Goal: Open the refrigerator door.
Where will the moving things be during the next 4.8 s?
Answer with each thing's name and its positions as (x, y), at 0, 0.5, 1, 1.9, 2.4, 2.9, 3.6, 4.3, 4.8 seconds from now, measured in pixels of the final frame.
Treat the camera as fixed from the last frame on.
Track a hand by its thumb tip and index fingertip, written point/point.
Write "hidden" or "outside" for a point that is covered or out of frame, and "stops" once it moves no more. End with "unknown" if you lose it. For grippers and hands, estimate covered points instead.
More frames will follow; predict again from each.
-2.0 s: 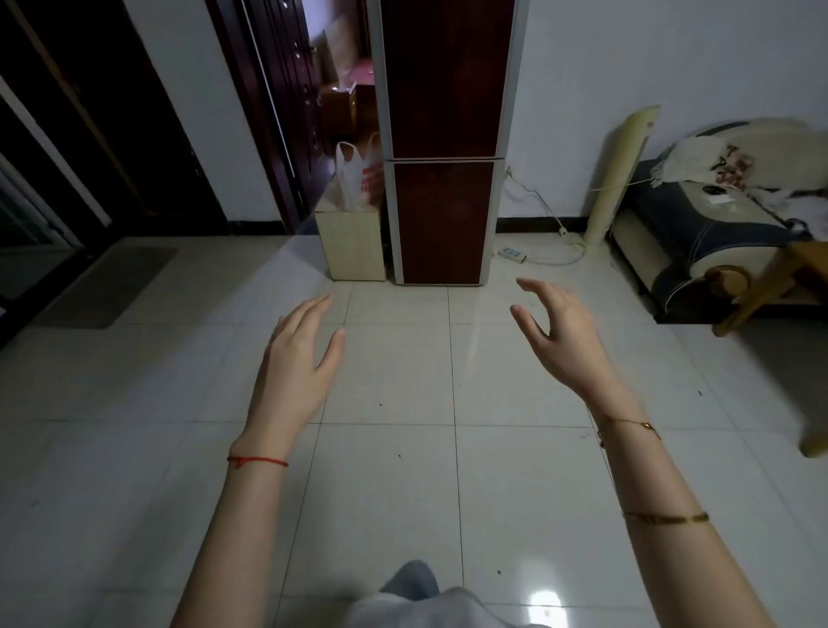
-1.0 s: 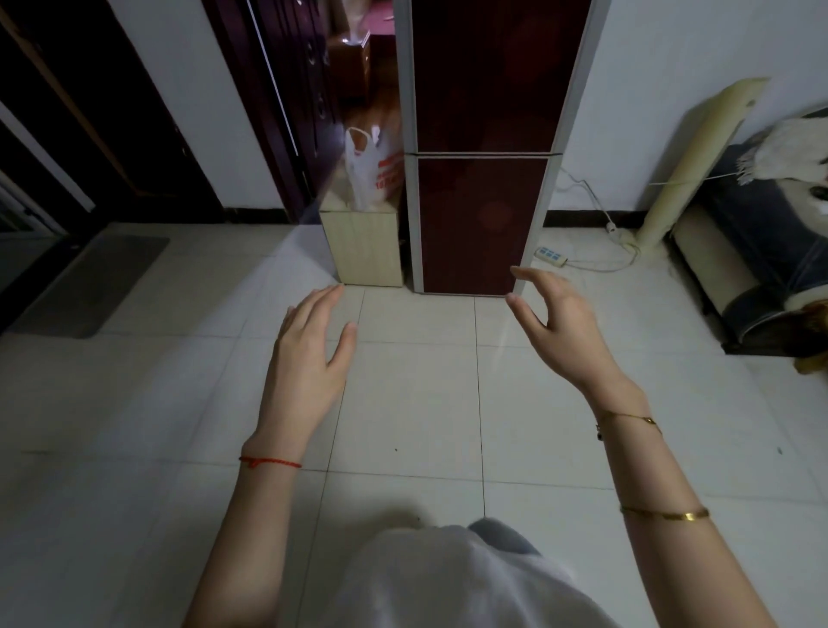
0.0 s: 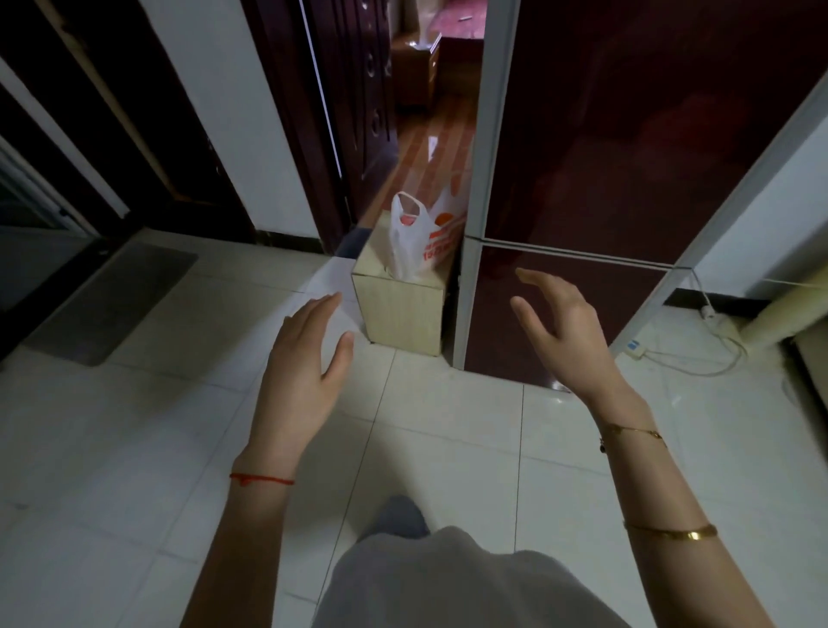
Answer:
dark red upper refrigerator door: (627, 127) (627, 127) (627, 127) (627, 127) (682, 41) (687, 32) (687, 45) (723, 88) (798, 123)
left hand: (347, 334)/(337, 293) (344, 206)/(343, 180) (357, 172)/(356, 151) (441, 96)/(441, 73) (484, 102)/(477, 94) (477, 112)/(478, 99) (473, 110)/(485, 81) (525, 113)/(555, 79) (594, 155)/(635, 123)
right hand: (516, 300)/(519, 273) (462, 204)/(471, 189) (452, 186)/(462, 178) (489, 3)/outside outside outside (496, 38)/outside (578, 97)/(628, 13) (716, 158)/(802, 77)

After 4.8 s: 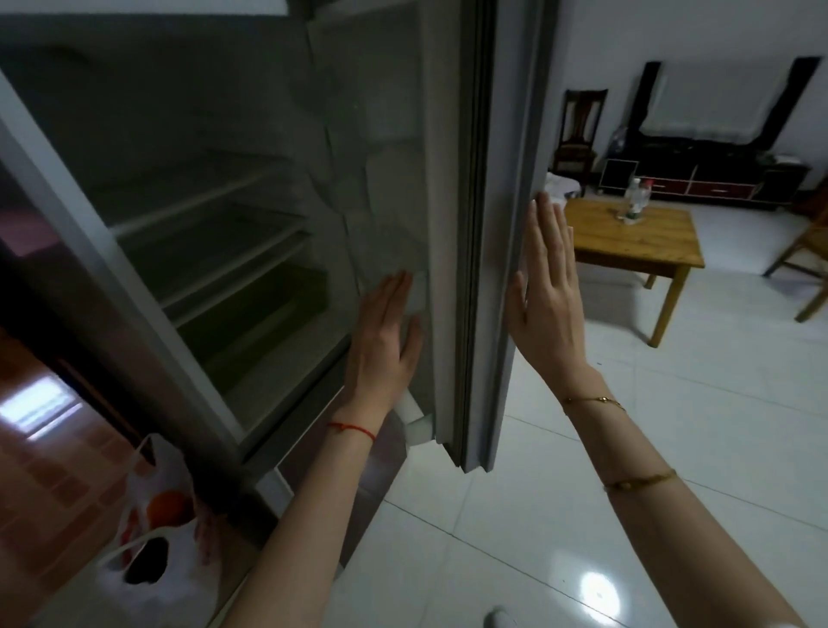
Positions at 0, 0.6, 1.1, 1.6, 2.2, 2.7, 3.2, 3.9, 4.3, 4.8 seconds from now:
dark red upper refrigerator door: (433, 220) (477, 181) (502, 155) (491, 143) (467, 134) (468, 129) (495, 132) (551, 138) stops
left hand: (417, 315)/(408, 278) (520, 273)/(516, 240) (562, 239)/(562, 209) (570, 208)/(572, 183) (557, 181)/(557, 163) (552, 168)/(544, 157) (553, 179)/(542, 157) (549, 278)/(525, 261) (575, 375)/(547, 365) (548, 460)/(515, 461)
right hand: (526, 265)/(541, 210) (623, 212)/(641, 165) (645, 179)/(652, 131) (624, 153)/(629, 109) (581, 135)/(578, 96) (558, 130)/(554, 94) (571, 133)/(572, 104) (557, 226)/(540, 205) (549, 288)/(524, 271) (510, 344)/(479, 326)

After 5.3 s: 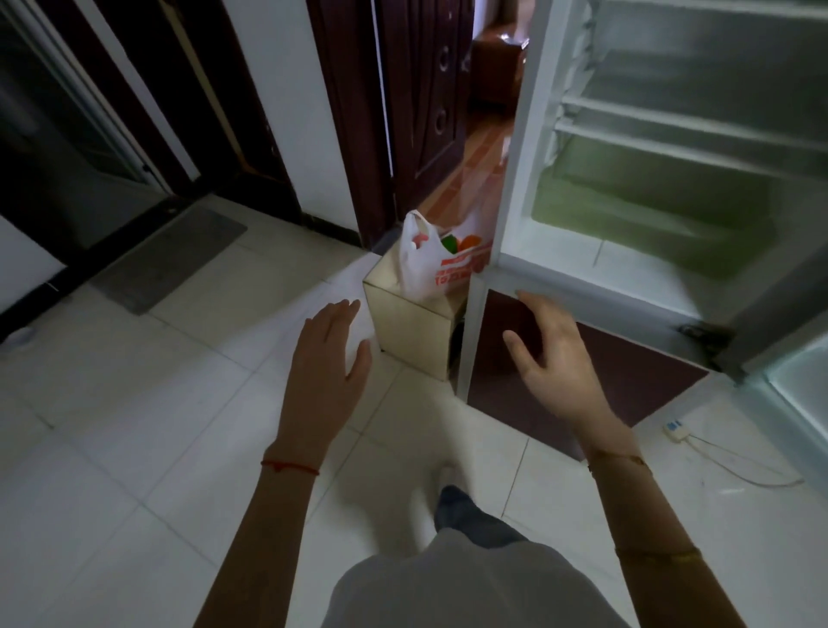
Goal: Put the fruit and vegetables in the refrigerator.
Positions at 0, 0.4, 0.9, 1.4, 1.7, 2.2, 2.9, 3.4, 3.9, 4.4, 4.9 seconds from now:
white plastic bag with red print: (441, 259) (441, 259) (441, 259) (441, 259) (453, 254) (457, 273) (445, 269) (419, 270) (417, 291) (462, 323) (571, 286)
left hand: (366, 342)/(353, 306) (361, 236)/(352, 210) (350, 173)/(352, 158) (380, 181)/(384, 174) (407, 197)/(406, 200) (422, 223)/(419, 226) (391, 199)/(393, 205) (367, 181)/(370, 183) (350, 192)/(358, 189) (394, 187)/(387, 196) (513, 138)/(528, 133)
right hand: (508, 330)/(518, 288) (465, 230)/(470, 204) (435, 191)/(443, 174) (453, 167)/(465, 155) (468, 171)/(476, 159) (478, 210)/(487, 204) (463, 180)/(460, 186) (446, 185)/(446, 187) (438, 213)/(440, 209) (517, 230)/(526, 218) (716, 164)/(716, 144)

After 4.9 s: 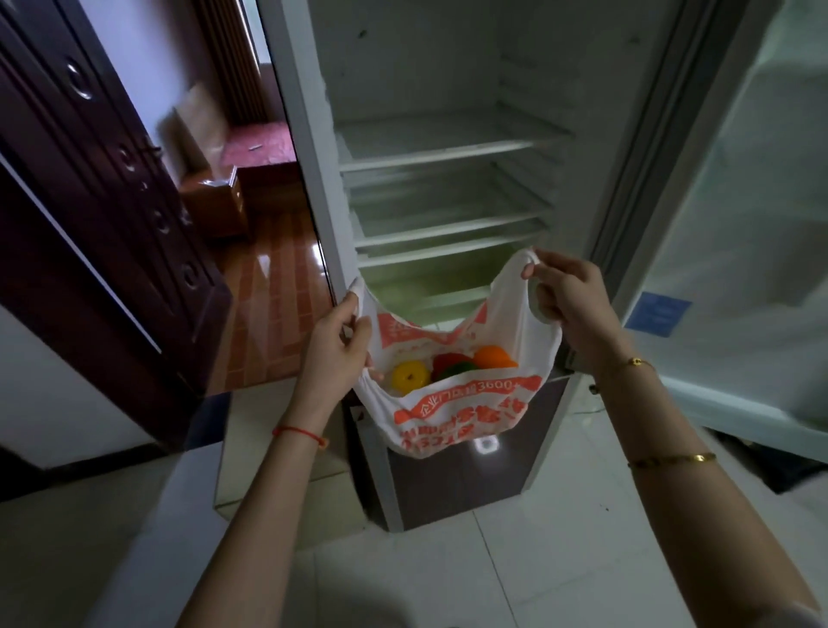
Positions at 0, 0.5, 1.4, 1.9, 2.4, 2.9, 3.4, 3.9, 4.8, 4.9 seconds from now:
white plastic bag with red print: (453, 382) (462, 319) (471, 323) (486, 320) (488, 324) (479, 324) (475, 324) (477, 322) (486, 325) (484, 322)
orange: (294, 375) (294, 375) (294, 375) (495, 343) (493, 340) (464, 264) (406, 132) (370, 132) (380, 121) (380, 121)
orange: (492, 359) (492, 359) (492, 359) (492, 359) (492, 359) (492, 359) (492, 359) (492, 359) (490, 279) (485, 292)
left hand: (368, 317)/(376, 305) (397, 256)/(388, 228) (424, 290)/(412, 259) (427, 289)/(420, 251) (427, 282)/(414, 246) (421, 269)/(403, 241) (418, 260)/(401, 229) (418, 259)/(399, 230) (425, 268)/(408, 241) (426, 270)/(408, 242)
right hand: (534, 272)/(520, 256) (528, 221)/(519, 214) (520, 245)/(528, 235) (494, 316)/(492, 293) (501, 327)/(497, 299) (469, 260)/(473, 222) (406, 129)/(428, 91) (367, 126)/(391, 94) (493, 289)/(486, 280) (493, 301)/(482, 276)

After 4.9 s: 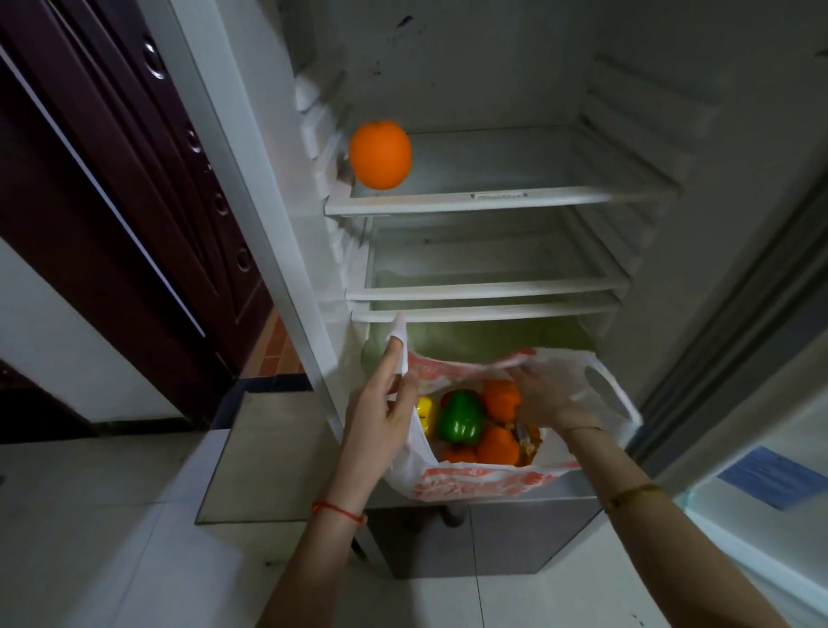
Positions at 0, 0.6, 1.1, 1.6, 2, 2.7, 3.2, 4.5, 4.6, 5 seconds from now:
white plastic bag with red print: (498, 430) (485, 405) (488, 412) (496, 429) (499, 437) (488, 431) (491, 438) (504, 443) (496, 444) (490, 439)
orange: (502, 400) (498, 396) (501, 399) (490, 382) (504, 298) (449, 151) stops
green bell pepper: (461, 417) (461, 417) (461, 417) (461, 417) (461, 417) (461, 417) (461, 417) (452, 412) (459, 384) (425, 246)
left hand: (413, 370)/(397, 324) (417, 363)/(400, 318) (424, 367)/(408, 318) (418, 359)/(401, 314) (421, 356)/(402, 315) (410, 353)/(392, 309) (413, 364)/(395, 324) (407, 375)/(390, 333) (410, 373)/(393, 330) (401, 371)/(386, 326)
right hand: (519, 399)/(513, 357) (486, 418)/(508, 410) (502, 418)/(516, 403) (488, 410)/(494, 354) (495, 335)/(526, 272) (435, 175)/(471, 120) (481, 214)/(504, 206) (458, 440)/(454, 383) (465, 411)/(468, 359) (421, 272)/(448, 241)

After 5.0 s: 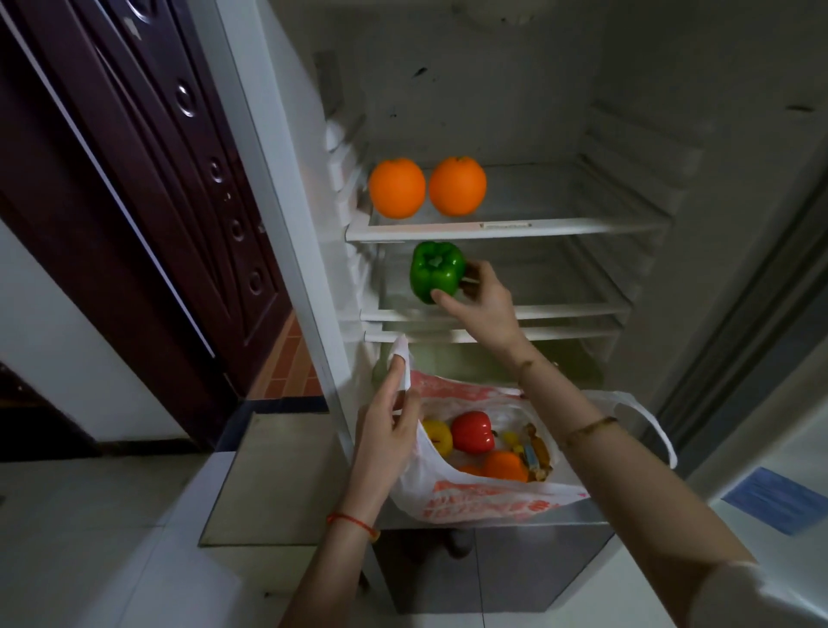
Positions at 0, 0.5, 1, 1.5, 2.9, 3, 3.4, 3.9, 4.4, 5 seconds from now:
white plastic bag with red print: (498, 453) (486, 451) (510, 457) (518, 466) (515, 441) (515, 441) (516, 446) (524, 450) (518, 439) (522, 464)
green bell pepper: (437, 271) (406, 274) stops
orange: (505, 467) (505, 467) (505, 467) (499, 472) (520, 185) stops
orange: (471, 471) (471, 471) (471, 471) (471, 471) (471, 471) (471, 471) (471, 471) (498, 483) (499, 473) (518, 381)
left hand: (414, 386)/(400, 344) (410, 383)/(399, 342) (419, 391)/(405, 350) (427, 405)/(412, 362) (431, 375)/(415, 335) (431, 374)/(414, 334) (434, 384)/(419, 339) (443, 404)/(439, 362) (444, 398)/(442, 354) (466, 380)/(452, 332)
right hand: (433, 295)/(458, 267) (403, 286)/(422, 271) (486, 361)/(482, 380) (503, 478)/(505, 450) (509, 196)/(548, 153) (507, 200)/(550, 154) (541, 255)/(538, 274) (486, 482)/(498, 458) (483, 471)/(500, 447) (521, 391)/(511, 372)

